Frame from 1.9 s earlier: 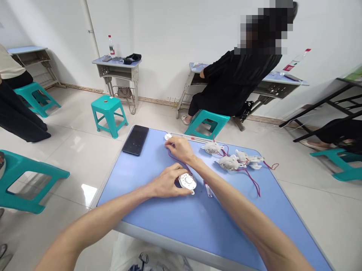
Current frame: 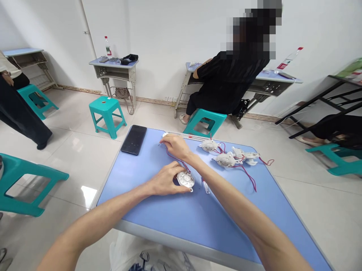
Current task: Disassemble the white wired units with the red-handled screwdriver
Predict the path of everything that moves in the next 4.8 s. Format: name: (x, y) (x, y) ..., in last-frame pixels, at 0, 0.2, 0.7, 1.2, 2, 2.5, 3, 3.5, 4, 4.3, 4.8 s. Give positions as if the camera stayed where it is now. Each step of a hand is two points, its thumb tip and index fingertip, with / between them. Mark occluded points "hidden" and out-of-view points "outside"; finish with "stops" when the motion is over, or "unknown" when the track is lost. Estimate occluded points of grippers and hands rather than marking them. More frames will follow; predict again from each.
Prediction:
left hand: (192, 193)/(192, 175) (193, 193)/(192, 175) (193, 193)/(191, 175) (193, 194)/(191, 176) (193, 191)/(188, 177) (191, 194)/(189, 177) (186, 195)/(189, 177) (186, 197)/(188, 175) (188, 197)/(188, 176) (187, 197)/(185, 178) (186, 197)/(184, 180)
right hand: (165, 142)/(159, 144) (166, 144)/(156, 146) (170, 148)/(160, 149) (173, 146)/(162, 145) (186, 185)/(191, 167) (184, 185)/(186, 171) (189, 188)/(186, 173) (187, 189)/(181, 174) (187, 189)/(183, 173) (188, 189)/(182, 173) (186, 189)/(185, 177)

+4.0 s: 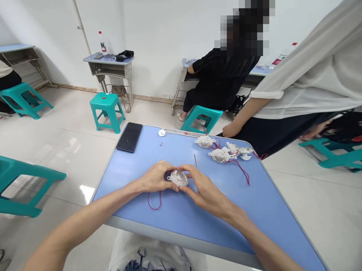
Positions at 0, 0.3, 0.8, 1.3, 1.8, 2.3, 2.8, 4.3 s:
clear round plastic cover: (179, 178) (180, 178) (179, 177) (179, 176) (185, 162) (162, 144) stops
left hand: (182, 193)/(183, 172) (181, 193)/(180, 174) (181, 193)/(178, 176) (179, 188)/(180, 178) (178, 188)/(179, 174) (177, 188)/(179, 173) (177, 187)/(178, 173) (176, 185)/(179, 172)
right hand: (181, 185)/(177, 169) (182, 185)/(176, 169) (181, 185)/(180, 173) (181, 185)/(180, 172) (185, 167)/(182, 158) (162, 149)/(160, 139) (161, 148)/(160, 137) (186, 175)/(184, 173)

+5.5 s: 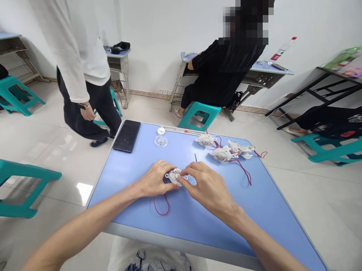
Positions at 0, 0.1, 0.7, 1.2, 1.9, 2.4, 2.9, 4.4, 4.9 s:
small white gear: hidden hidden hidden (177, 175) (165, 150) (161, 151) stops
right hand: (179, 176)/(181, 178) (180, 176)/(181, 178) (179, 177)/(181, 178) (180, 176)/(180, 177) (167, 152)/(165, 151) (162, 151)/(162, 150) (163, 151)/(163, 150) unknown

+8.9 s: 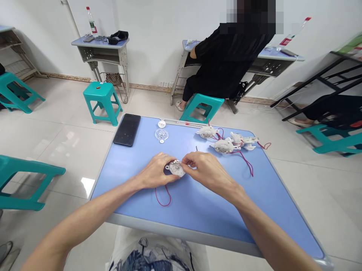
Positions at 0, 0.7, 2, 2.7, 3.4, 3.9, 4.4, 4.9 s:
right hand: (186, 164)/(183, 168) (187, 164)/(183, 168) (168, 142)/(165, 145) (167, 141)/(165, 143) (173, 141)/(170, 143) (182, 156)/(180, 158) (178, 172)/(174, 168) (177, 172)/(172, 167)

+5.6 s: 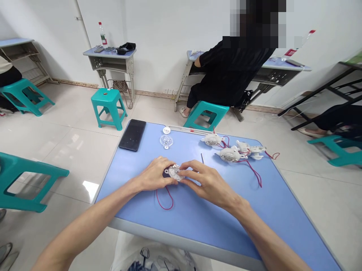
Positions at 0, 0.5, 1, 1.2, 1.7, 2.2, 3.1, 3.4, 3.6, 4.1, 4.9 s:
small white gear: hidden (181, 170) (185, 168) (182, 158) (172, 150) stops
right hand: (184, 178)/(177, 176) (183, 177)/(178, 175) (187, 169)/(184, 168) (183, 159)/(182, 158) (174, 152)/(172, 150) (175, 152)/(173, 150) (178, 152)/(174, 148) (188, 160)/(184, 158) (189, 174)/(183, 168) (185, 176)/(179, 172) (188, 177)/(178, 171)

